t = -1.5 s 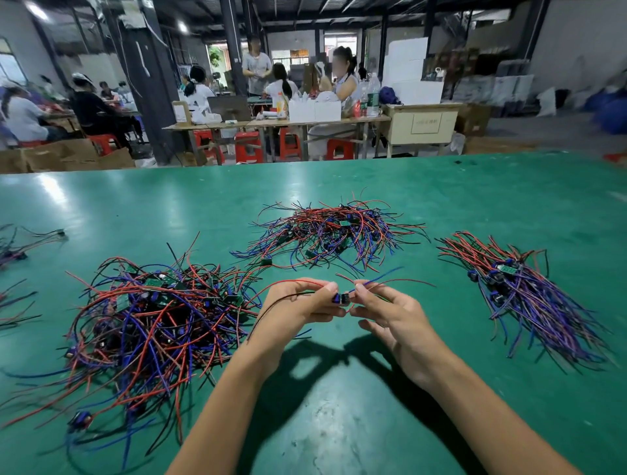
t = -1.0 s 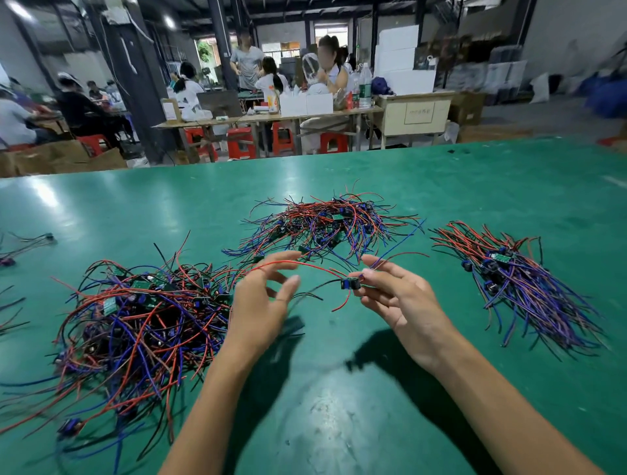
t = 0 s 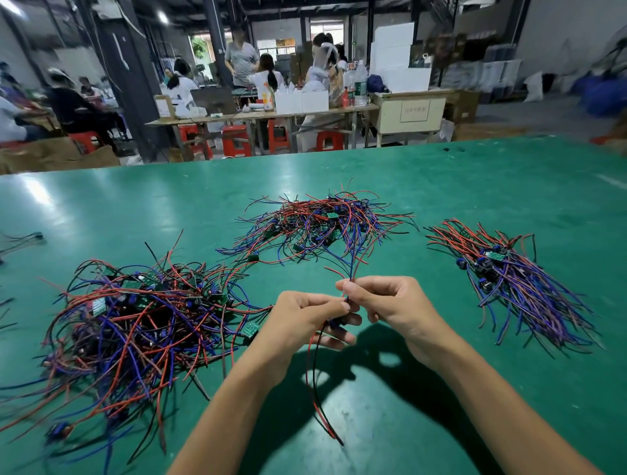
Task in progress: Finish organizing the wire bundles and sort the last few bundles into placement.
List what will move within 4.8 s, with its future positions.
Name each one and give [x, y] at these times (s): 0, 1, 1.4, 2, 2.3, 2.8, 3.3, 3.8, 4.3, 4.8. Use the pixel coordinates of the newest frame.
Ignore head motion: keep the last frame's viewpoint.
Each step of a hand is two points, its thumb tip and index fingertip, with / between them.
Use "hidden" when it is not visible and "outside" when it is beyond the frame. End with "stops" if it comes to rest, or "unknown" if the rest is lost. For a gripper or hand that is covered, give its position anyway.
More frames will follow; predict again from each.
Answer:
small circuit module with colored wires: [341, 315] [344, 332] [360, 350] [301, 276] [303, 270] [317, 271] [369, 273] [355, 293] [348, 295] [349, 290]
left hand: [348, 306]/[359, 310] [357, 315]/[363, 327] [373, 336]/[378, 347] [297, 259]/[305, 262] [293, 260]/[304, 265] [305, 257]/[311, 265] [313, 267]/[301, 248] [367, 304]/[359, 281] [351, 301]/[364, 296] [346, 285]/[351, 297]
right hand: [344, 285]/[338, 289] [362, 284]/[348, 284] [395, 275]/[388, 274] [312, 317]/[317, 298] [323, 298]/[325, 282] [339, 278]/[334, 272] [371, 262]/[359, 249] [362, 268]/[355, 256] [362, 269]/[354, 255] [350, 271]/[340, 265]

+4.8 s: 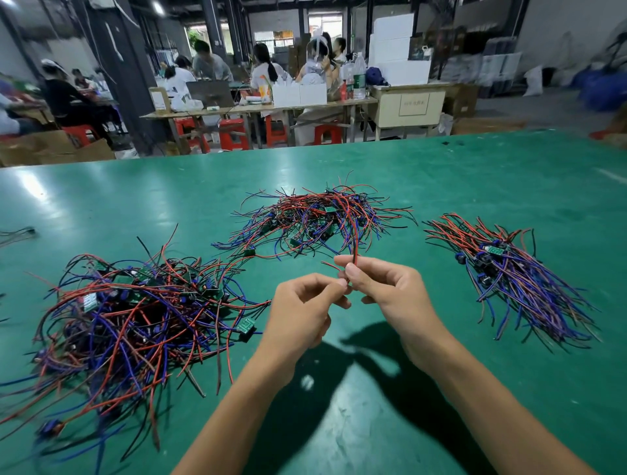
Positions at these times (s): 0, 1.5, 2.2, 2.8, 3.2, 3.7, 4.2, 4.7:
small circuit module with colored wires: [346, 285] [344, 289] [395, 256] [465, 192] [433, 218] hidden hidden hidden
small green circuit board with wires: hidden hidden hidden hidden hidden hidden [329, 255] [327, 269]
left hand: [343, 280]/[349, 292] [338, 300]/[344, 286] [336, 294]/[337, 288] [319, 283]/[332, 279] [310, 281]/[324, 278] [312, 302]/[315, 296] [340, 301]/[329, 298] [324, 296]/[320, 298]
right hand: [347, 266]/[337, 259] [396, 243]/[380, 246] [416, 234]/[416, 236] [451, 169]/[443, 169] [418, 194]/[407, 190] [432, 221]/[453, 208] [334, 259]/[339, 262] [363, 256]/[362, 260]

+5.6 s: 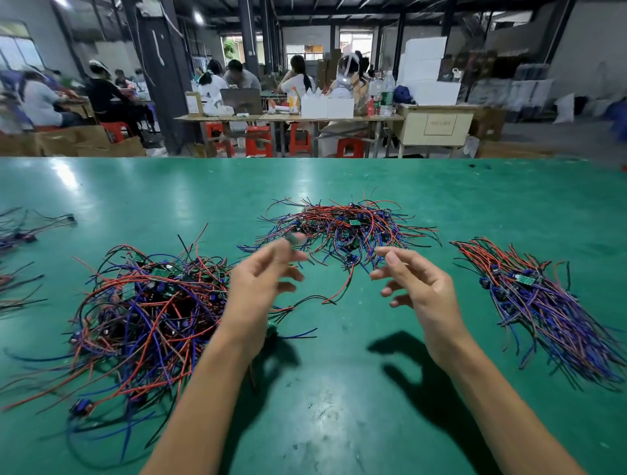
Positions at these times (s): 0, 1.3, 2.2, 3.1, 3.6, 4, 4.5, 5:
small green circuit board with wires: [293, 240] [362, 279] [205, 234] hidden hidden hidden hidden hidden
small black module with red wire: [272, 257] [272, 257] [272, 257] [272, 257] [282, 257] [323, 278] [298, 267] hidden
short loose black wire: hidden [342, 311] [342, 311] hidden hidden hidden [371, 361] hidden
left hand: [285, 241]/[303, 241] [354, 283]/[355, 286] [235, 248]/[233, 220] [206, 228]/[216, 222] [242, 252]/[253, 245] [317, 280]/[316, 266] [302, 271]/[301, 254] [259, 268]/[264, 258]
right hand: [387, 256]/[377, 254] [419, 231]/[401, 226] [361, 309]/[387, 302] [288, 276]/[278, 265] [282, 251]/[282, 251] [327, 276]/[316, 267] [361, 362]/[383, 358] [323, 294]/[324, 308]

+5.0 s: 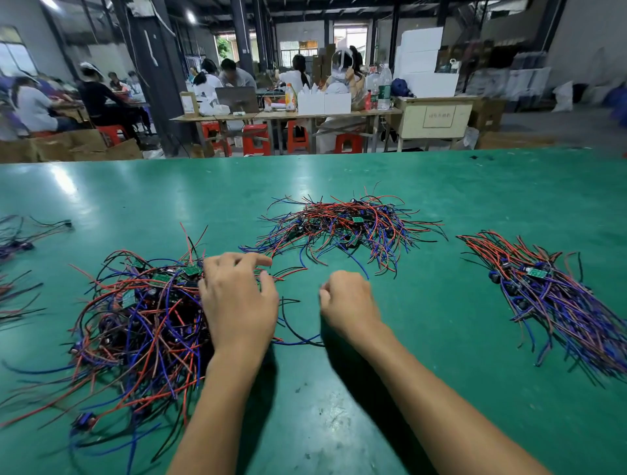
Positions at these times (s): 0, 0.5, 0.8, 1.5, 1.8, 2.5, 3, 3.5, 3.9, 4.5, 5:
small green circuit board with wires: hidden hidden [344, 247] [344, 260] [356, 274] [335, 265] hidden hidden hidden hidden hidden
small circuit module with thin wires: hidden hidden hidden hidden hidden hidden [346, 261] [332, 259] [227, 253] hidden hidden
small circuit module with colored wires: hidden hidden hidden hidden hidden hidden hidden hidden hidden [345, 242] [316, 282]
left hand: [262, 271]/[268, 260] [240, 267]/[256, 250] [241, 264]/[256, 248] [269, 268]/[285, 257] [355, 290]/[348, 252] [352, 270]/[349, 262] [239, 277]/[182, 250] [302, 262]/[314, 279] [225, 245]/[230, 239] [280, 257]/[289, 259] [320, 266]/[326, 265]
right hand: [329, 295]/[331, 309] [243, 295]/[236, 303] [350, 246]/[352, 229] [384, 209]/[383, 214] [424, 225]/[420, 232] [383, 275]/[368, 288] [348, 263]/[347, 249] [329, 265]/[332, 247] [341, 267]/[340, 256] [362, 252]/[362, 258] [343, 315]/[346, 290]

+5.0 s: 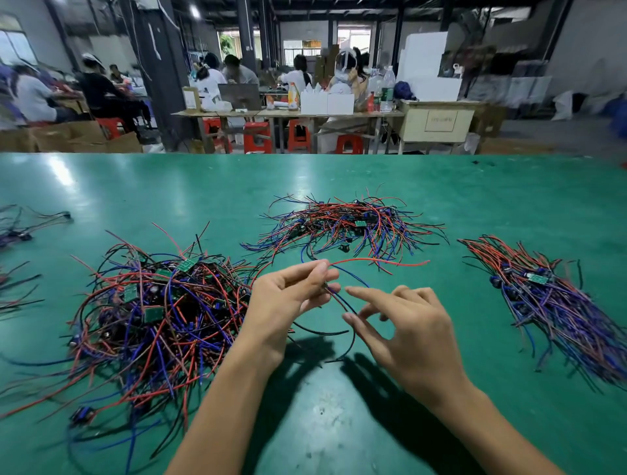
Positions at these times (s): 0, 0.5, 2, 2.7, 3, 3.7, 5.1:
small circuit module with colored wires: [321, 281] [181, 233] hidden hidden hidden hidden hidden
small circuit module with colored wires: hidden hidden [390, 243] [368, 266] [346, 270] [380, 305] [378, 316]
left hand: [326, 265]/[331, 264] [202, 229]/[197, 210] [337, 302]/[343, 295] [335, 285]/[348, 290] [340, 285]/[351, 283] [382, 316]/[393, 312] [385, 310]/[389, 314]
right hand: [347, 315]/[351, 290] [362, 313]/[355, 308] [389, 256]/[393, 247] [364, 307]/[354, 301] [350, 322]/[346, 338] [396, 285]/[386, 279] [387, 292]/[369, 289]

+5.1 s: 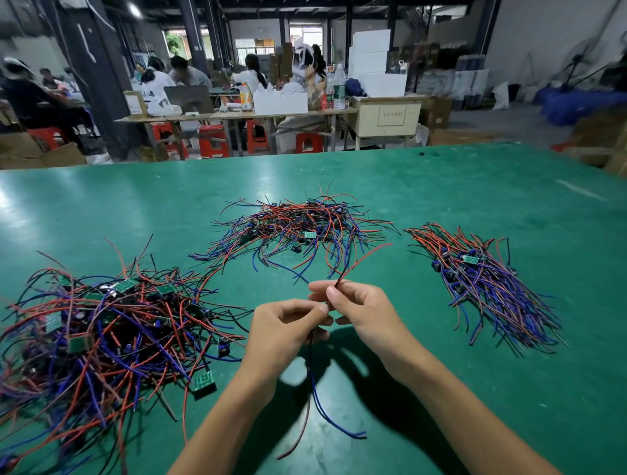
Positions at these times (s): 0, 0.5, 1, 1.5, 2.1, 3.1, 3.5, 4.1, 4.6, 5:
small circuit module with colored wires: [321, 313] [316, 329] [304, 337] [310, 342] [287, 288] [352, 286] [337, 309] [322, 319] [329, 334] [329, 338]
left hand: [327, 307]/[331, 310] [324, 314]/[328, 319] [315, 323]/[314, 328] [329, 332]/[330, 340] [287, 271]/[292, 280] [298, 281]/[290, 261] [340, 299]/[338, 297] [330, 298]/[342, 296] [344, 319]/[346, 337] [345, 320]/[356, 331]
right hand: [328, 289]/[311, 288] [342, 287]/[324, 293] [346, 288]/[349, 287] [361, 278]/[357, 285] [290, 320]/[302, 292] [349, 265]/[341, 271] [338, 275]/[324, 287] [322, 282]/[301, 285] [349, 284]/[331, 284] [389, 252]/[371, 257]

